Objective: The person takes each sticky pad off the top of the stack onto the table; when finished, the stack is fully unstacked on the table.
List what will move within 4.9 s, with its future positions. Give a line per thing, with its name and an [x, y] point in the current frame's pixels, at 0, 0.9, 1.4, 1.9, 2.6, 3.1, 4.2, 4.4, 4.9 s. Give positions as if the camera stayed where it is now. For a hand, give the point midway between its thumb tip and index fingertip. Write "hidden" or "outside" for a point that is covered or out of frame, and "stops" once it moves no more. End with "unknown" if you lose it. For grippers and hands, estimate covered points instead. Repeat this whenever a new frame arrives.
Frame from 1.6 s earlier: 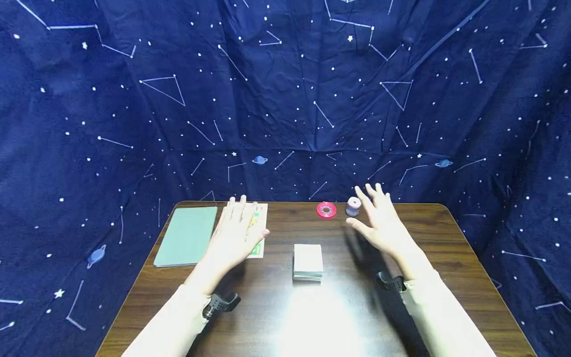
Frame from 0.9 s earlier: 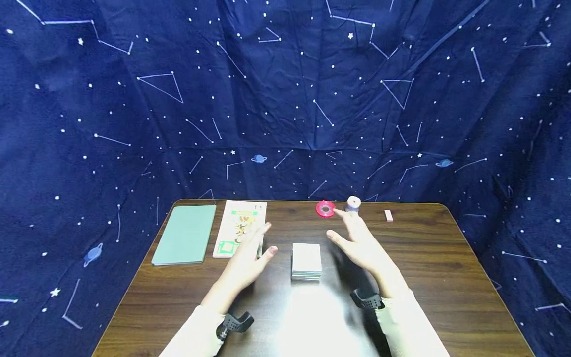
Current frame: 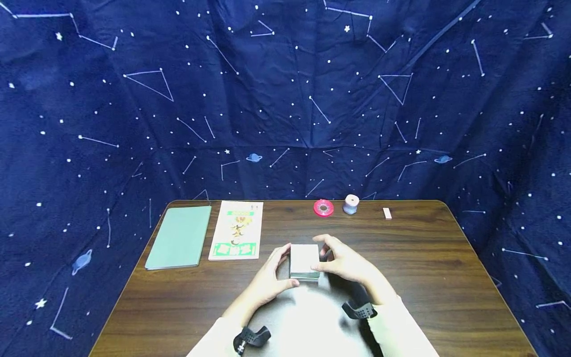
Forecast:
pale square sticky pad: [304, 258] [307, 258] [314, 249] [326, 228] [337, 233] [333, 233] stops
right hand: [302, 252] [303, 258] [309, 245] [325, 226] [333, 230] [330, 232] [329, 232] [328, 230] [311, 243]

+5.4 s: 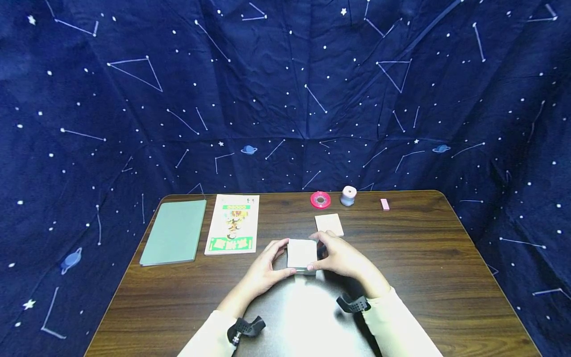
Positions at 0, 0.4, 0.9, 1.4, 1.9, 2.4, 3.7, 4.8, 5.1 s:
pale square sticky pad: [302, 254] [303, 254] [307, 249] [311, 242] [325, 227] [349, 218] [364, 222] stops
right hand: [298, 251] [298, 252] [302, 247] [306, 238] [318, 223] [345, 212] [361, 218] stops

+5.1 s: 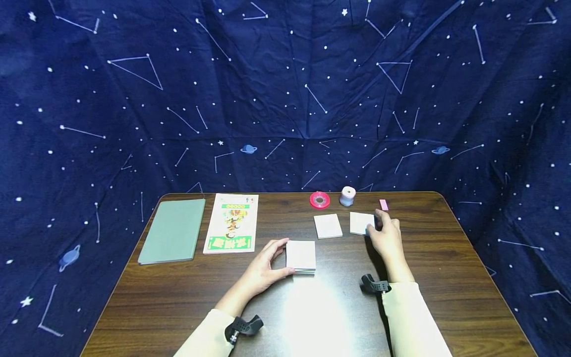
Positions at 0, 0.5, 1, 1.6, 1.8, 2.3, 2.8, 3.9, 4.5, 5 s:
pale square sticky pad: [301, 255] [301, 255] [301, 255] [301, 255] [302, 254] [302, 254] [306, 249] [349, 228] [403, 225] [400, 229]
right hand: [361, 216] [342, 212] [308, 230] [296, 248] [296, 250] [296, 252] [300, 247] [347, 221] [403, 223] [395, 227]

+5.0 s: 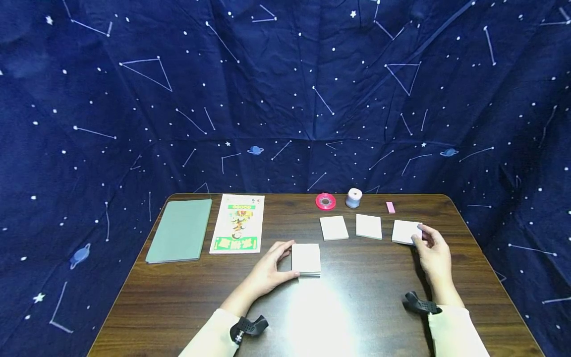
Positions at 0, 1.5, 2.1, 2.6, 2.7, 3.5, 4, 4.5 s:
pale square sticky pad: [306, 258] [306, 258] [306, 258] [306, 258] [306, 258] [307, 257] [308, 255] [321, 251]
right hand: [402, 229] [395, 226] [326, 239] [307, 245] [305, 247] [301, 254] [305, 252] [317, 244]

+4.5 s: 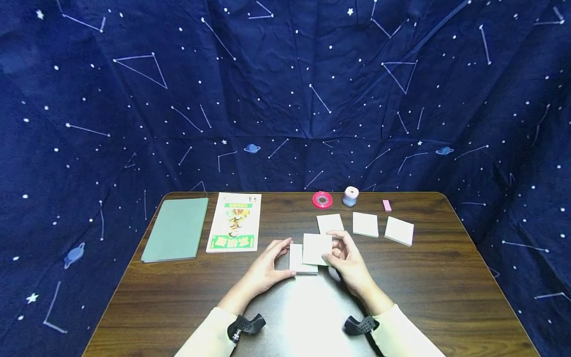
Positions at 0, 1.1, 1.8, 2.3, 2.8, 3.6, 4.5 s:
pale square sticky pad: [318, 249] [344, 254] stops
right hand: [314, 243] [337, 245] [337, 248] [341, 241] [320, 248] [295, 256] [299, 256]

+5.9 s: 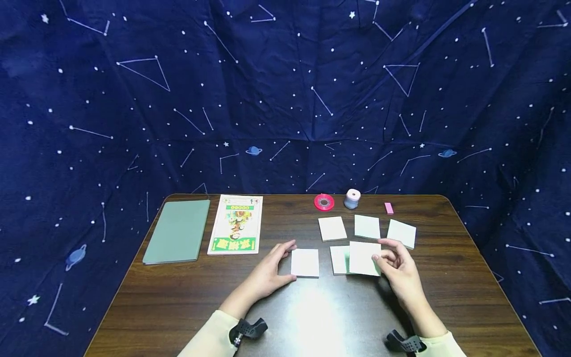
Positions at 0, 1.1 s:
pale square sticky pad: [365, 258] [378, 258]

